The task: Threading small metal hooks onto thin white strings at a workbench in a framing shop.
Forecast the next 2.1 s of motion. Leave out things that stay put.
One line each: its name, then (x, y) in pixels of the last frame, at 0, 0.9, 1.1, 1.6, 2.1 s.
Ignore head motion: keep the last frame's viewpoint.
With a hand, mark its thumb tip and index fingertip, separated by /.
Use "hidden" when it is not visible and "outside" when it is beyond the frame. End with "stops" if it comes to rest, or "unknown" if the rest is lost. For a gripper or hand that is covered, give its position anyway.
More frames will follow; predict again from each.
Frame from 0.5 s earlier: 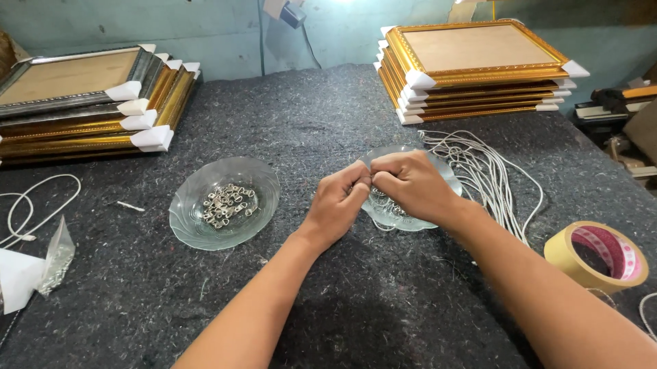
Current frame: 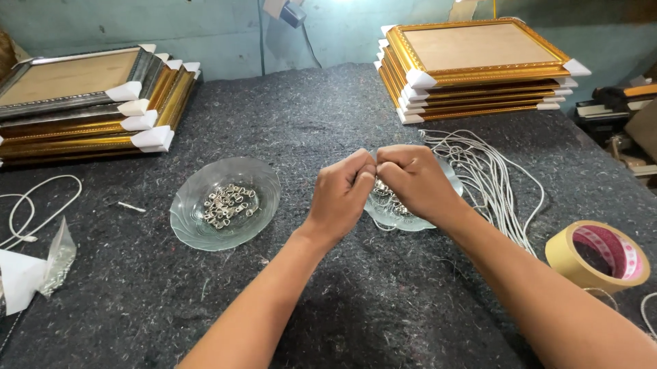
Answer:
thin white string: (376, 221) (374, 210) (373, 209) (372, 204) (371, 204)
left hand: (368, 172)/(369, 186) (364, 164)/(366, 179) (366, 162)/(369, 174) (361, 157)/(365, 159) (360, 160)/(364, 159)
right hand: (384, 170)/(388, 186) (379, 150)/(386, 167) (379, 155)/(383, 166) (435, 125)/(440, 146) (426, 137)/(432, 148)

